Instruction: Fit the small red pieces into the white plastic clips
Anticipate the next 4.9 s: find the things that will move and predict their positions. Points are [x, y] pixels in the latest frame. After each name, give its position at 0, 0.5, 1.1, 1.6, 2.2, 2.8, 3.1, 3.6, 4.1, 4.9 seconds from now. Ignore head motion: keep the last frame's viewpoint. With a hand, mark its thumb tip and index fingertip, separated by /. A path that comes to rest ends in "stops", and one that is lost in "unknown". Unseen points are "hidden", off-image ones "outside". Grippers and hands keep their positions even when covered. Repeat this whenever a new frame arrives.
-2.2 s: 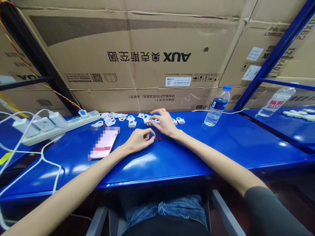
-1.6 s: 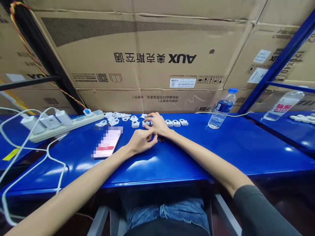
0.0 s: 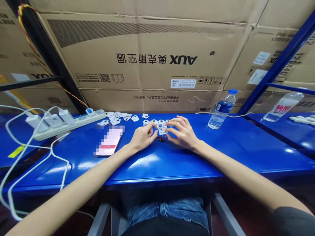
white plastic clip: [162, 128] [160, 129] [161, 129] [163, 126] [162, 125] [141, 123] stops
left hand: [157, 131]/[156, 130] [157, 129]/[156, 129] [158, 131]/[156, 131] [158, 134]/[158, 134] [159, 140]/[159, 140] [162, 140]/[159, 141] [162, 140]/[159, 142] [161, 138]/[157, 141] [158, 146]/[151, 132] [158, 135]/[149, 117]
right hand: [167, 133]/[165, 133] [165, 133]/[163, 133] [165, 133]/[162, 133] [167, 129]/[167, 128] [167, 128]/[166, 127] [142, 123]/[143, 123] [139, 125]/[141, 124] [147, 124]/[146, 124] [169, 149]/[170, 135] [178, 120]/[178, 109]

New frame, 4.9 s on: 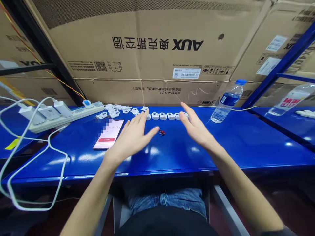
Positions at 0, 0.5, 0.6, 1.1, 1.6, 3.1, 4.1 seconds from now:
white plastic clip: [186, 116] [186, 116] [186, 116] [186, 116] [186, 116] [186, 116] [166, 120]
left hand: [159, 128]/[149, 109] [131, 132]/[132, 121] [131, 134]/[132, 124] [157, 130]/[147, 116] [152, 144]/[147, 133] [163, 134]/[167, 129] [162, 116]/[161, 117]
right hand: [180, 113]/[180, 101] [201, 130]/[183, 117] [198, 131]/[180, 119] [183, 124]/[180, 113] [167, 143]/[172, 131] [189, 117]/[185, 109] [167, 125]/[164, 118]

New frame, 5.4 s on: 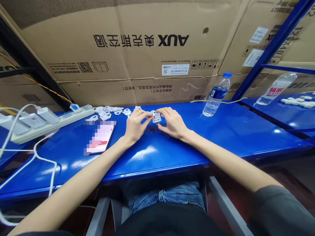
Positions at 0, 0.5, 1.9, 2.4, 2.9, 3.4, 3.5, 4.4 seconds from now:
white plastic clip: [157, 117] [157, 114] [179, 113] stops
white plastic clip: [171, 113] [171, 113] [171, 113] [170, 113] [158, 117] [157, 118] stops
left hand: [153, 117]/[153, 117] [150, 113]/[152, 113] [156, 124]/[157, 126] [154, 120]/[155, 121] [155, 118]/[154, 119] [155, 117]/[153, 119] stops
right hand: [159, 124]/[154, 113] [159, 121]/[157, 110] [175, 117]/[174, 109] [171, 118]/[170, 114] [161, 124]/[159, 119] [159, 126]/[155, 119] stops

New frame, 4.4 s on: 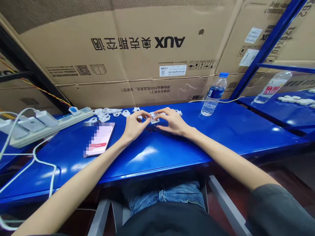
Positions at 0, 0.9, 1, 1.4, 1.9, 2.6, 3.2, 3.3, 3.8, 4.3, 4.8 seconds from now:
white plastic clip: [154, 118] [155, 114] [158, 112] [171, 110] [170, 113] hidden hidden hidden hidden hidden hidden
white plastic clip: [162, 114] [162, 114] [162, 114] [162, 114] [162, 114] [161, 114] [155, 115] stops
left hand: [152, 117]/[152, 118] [150, 120]/[153, 116] [150, 120]/[153, 117] [155, 130]/[155, 129] [154, 129]/[155, 130] [151, 125]/[154, 124] [150, 118]/[152, 118] [151, 118]/[152, 117] [152, 118]/[152, 118] [153, 118]/[153, 118] [152, 115]/[149, 112]
right hand: [157, 126]/[155, 121] [158, 122]/[156, 116] [160, 119]/[159, 114] [172, 114]/[171, 111] [171, 117]/[171, 114] [162, 119]/[161, 115] [159, 123]/[157, 118] stops

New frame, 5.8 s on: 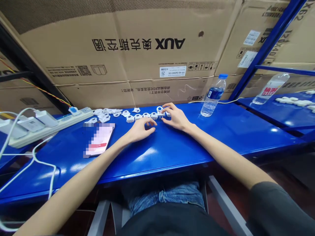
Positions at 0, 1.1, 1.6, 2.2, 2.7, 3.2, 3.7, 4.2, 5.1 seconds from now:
left hand: [154, 128]/[156, 126] [156, 130]/[156, 131] [154, 131]/[155, 130] [154, 129]/[155, 130] [150, 122]/[150, 124] [151, 120]/[151, 122] [150, 115]/[148, 115] stops
right hand: [163, 119]/[161, 114] [165, 117]/[164, 112] [170, 116]/[167, 115] [170, 115]/[167, 111] [156, 120]/[154, 115] [155, 118]/[155, 116] [156, 116]/[152, 115] stops

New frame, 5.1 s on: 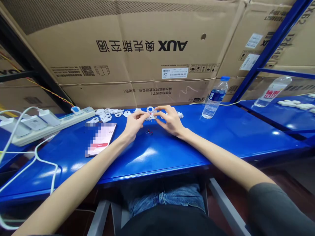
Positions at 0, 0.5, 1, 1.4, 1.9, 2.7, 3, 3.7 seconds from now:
left hand: [151, 115]/[149, 116] [151, 115]/[146, 119] [148, 114]/[147, 118] [150, 114]/[148, 117] [153, 112]/[149, 115] [150, 113]/[147, 117] [151, 114]/[149, 115] [148, 121]/[150, 122]

